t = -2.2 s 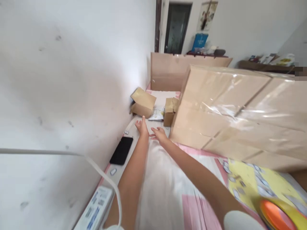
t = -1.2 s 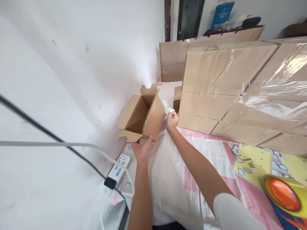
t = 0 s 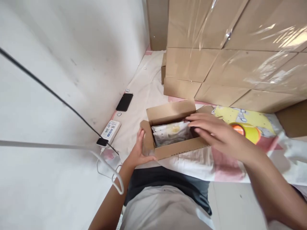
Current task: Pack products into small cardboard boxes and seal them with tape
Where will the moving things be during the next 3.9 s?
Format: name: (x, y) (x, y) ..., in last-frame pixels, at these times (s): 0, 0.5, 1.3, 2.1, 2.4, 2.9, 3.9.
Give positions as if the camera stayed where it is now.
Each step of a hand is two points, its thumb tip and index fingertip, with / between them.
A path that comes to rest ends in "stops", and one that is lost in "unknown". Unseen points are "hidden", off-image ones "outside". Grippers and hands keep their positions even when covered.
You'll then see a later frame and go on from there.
small cardboard box: (175, 130) (175, 124) (175, 127) (168, 123) (168, 123) (168, 123) (172, 124)
orange tape dispenser with yellow roll: (247, 133) (247, 133) (243, 139) (220, 151) (230, 152) (226, 141) (219, 136)
left hand: (157, 159)/(148, 130) (151, 131)/(147, 118) (168, 139)/(169, 122) (212, 168)/(212, 173) (208, 181)/(201, 182) (160, 140)/(163, 144) (156, 122)/(158, 104)
right hand: (199, 131)/(193, 128) (205, 133)/(205, 115) (236, 134)/(249, 132) (237, 157)/(208, 153) (259, 151)/(241, 162) (240, 131)/(233, 139) (208, 121)/(209, 128)

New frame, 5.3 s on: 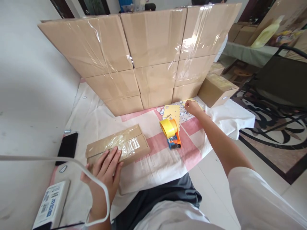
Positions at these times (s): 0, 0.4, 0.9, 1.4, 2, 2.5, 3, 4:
small cardboard box: (118, 149) (119, 148) (119, 156) (122, 153) (121, 153) (112, 156) (257, 129) (219, 97)
small white label sticker: hidden (186, 108) (178, 136) (153, 155) (152, 153) (157, 155) hidden hidden
left hand: (120, 161)/(121, 149) (120, 161)/(120, 149) (115, 171)/(118, 161) (113, 176)/(115, 162) (111, 180)/(109, 166) unknown
right hand: (186, 108)/(185, 107) (186, 111)/(184, 111) (179, 135)/(175, 134) (152, 153)/(149, 151) (151, 160)/(145, 152) (139, 190)/(152, 157) (253, 159)/(274, 152) (219, 99)/(223, 95)

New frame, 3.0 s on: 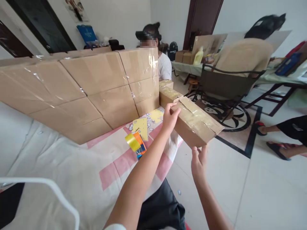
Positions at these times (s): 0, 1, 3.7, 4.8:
small cardboard box: (196, 123) (168, 105) stops
small taped cardboard box: hidden (18, 131) outside outside
left hand: (178, 109)/(176, 104) (48, 164)/(54, 161) outside outside
right hand: (195, 147)/(206, 137) (165, 107)/(169, 102) unknown

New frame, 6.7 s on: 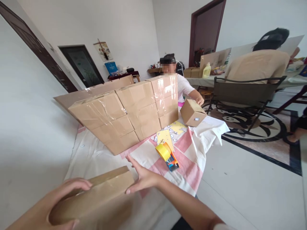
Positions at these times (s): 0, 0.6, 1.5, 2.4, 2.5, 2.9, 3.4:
small taped cardboard box: (94, 199) (218, 163) (200, 110) (200, 110) (200, 110) (200, 110) hidden
small cardboard box: hidden hidden hidden (101, 128) (101, 129) (102, 129) (42, 163)
right hand: (128, 201)/(129, 156) (248, 154)/(237, 138) (166, 114)/(168, 109) (109, 166)/(113, 167) (109, 166)/(113, 167) (109, 166)/(113, 167) (102, 165)/(102, 154)

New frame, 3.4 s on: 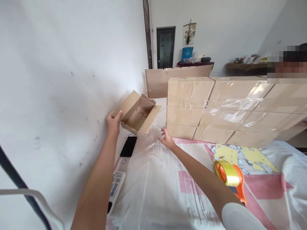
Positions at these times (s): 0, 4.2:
small cardboard box: (138, 114) (150, 118)
left hand: (124, 111)/(122, 112) (151, 107)/(148, 108)
right hand: (158, 137)/(161, 129) (155, 145)/(156, 142)

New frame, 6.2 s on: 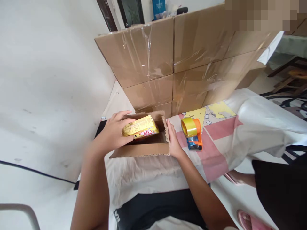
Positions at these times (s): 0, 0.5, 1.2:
small cardboard box: (142, 137) (143, 136) (150, 135)
yellow snack box: (141, 128) (145, 135) hidden
left hand: (134, 136)/(136, 124) (131, 131)/(133, 121) (131, 140)/(122, 127)
right hand: (154, 149)/(167, 119) (158, 143)/(164, 122) (174, 130)/(166, 119)

